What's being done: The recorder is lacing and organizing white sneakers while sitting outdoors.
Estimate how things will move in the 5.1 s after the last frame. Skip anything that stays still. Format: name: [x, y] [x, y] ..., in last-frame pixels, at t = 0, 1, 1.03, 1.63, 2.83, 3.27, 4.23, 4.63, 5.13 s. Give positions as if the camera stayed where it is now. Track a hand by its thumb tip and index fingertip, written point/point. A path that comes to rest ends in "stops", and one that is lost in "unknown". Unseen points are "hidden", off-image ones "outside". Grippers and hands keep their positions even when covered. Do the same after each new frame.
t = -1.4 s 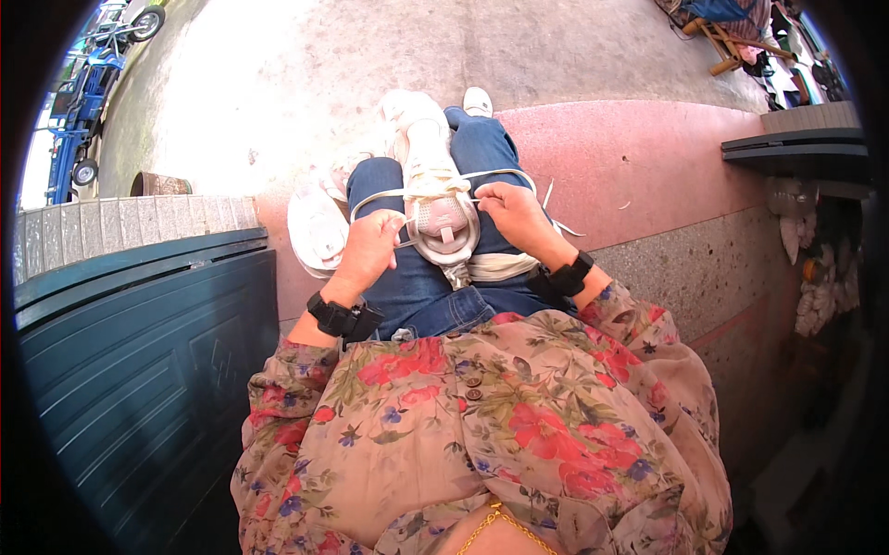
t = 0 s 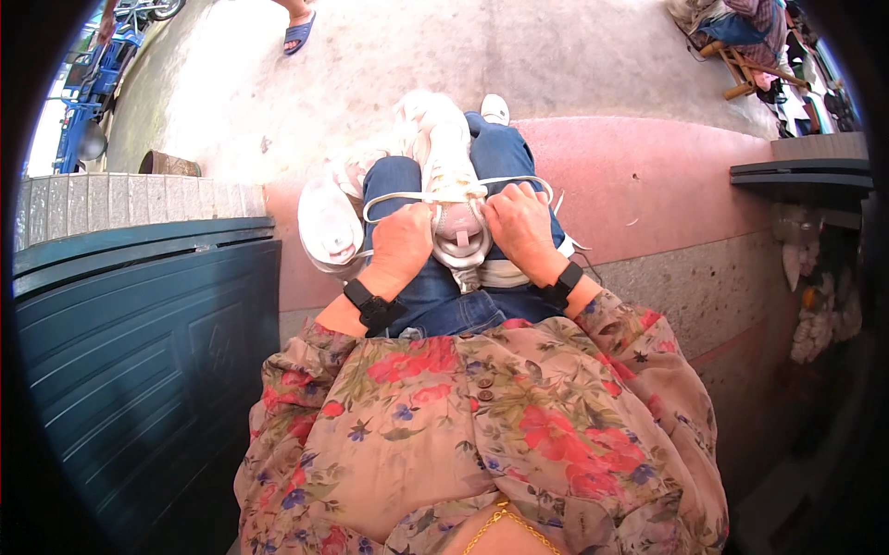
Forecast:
unlaced white sneaker upper: [329, 223] [329, 223] [329, 223] [329, 223] [329, 219] [337, 221] [364, 203] [462, 217] [457, 198]
left hand: [430, 215]/[422, 218] [418, 219]/[413, 210] [419, 219]/[414, 210] [427, 221]/[428, 204] [315, 208]/[313, 211] [318, 225]/[309, 223] [343, 229]/[364, 243] [439, 235]/[415, 222] [450, 237]/[428, 226]
right hand: [488, 208]/[495, 210] [493, 219]/[487, 214] [494, 219]/[488, 214] [493, 219]/[489, 216] [564, 193]/[568, 175] [534, 184]/[531, 174] [368, 219]/[360, 190] [506, 211]/[507, 194] [495, 220]/[499, 205]

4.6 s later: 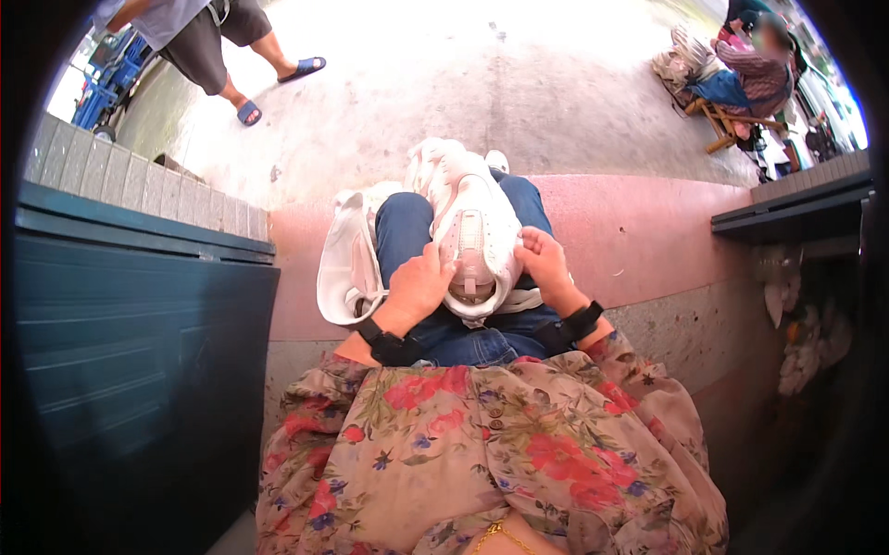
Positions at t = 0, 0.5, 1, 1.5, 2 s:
unlaced white sneaker upper: [476, 246] [470, 231] [465, 229] [471, 237] [471, 237]
left hand: [454, 261]/[431, 250] [461, 266]/[442, 256] [438, 264]/[431, 267] [449, 279]/[448, 278] [509, 308]/[503, 305]
right hand: [516, 242]/[516, 228] [502, 253]/[506, 240] [477, 262]/[467, 242] [526, 282]/[517, 266] [538, 304]/[536, 299]

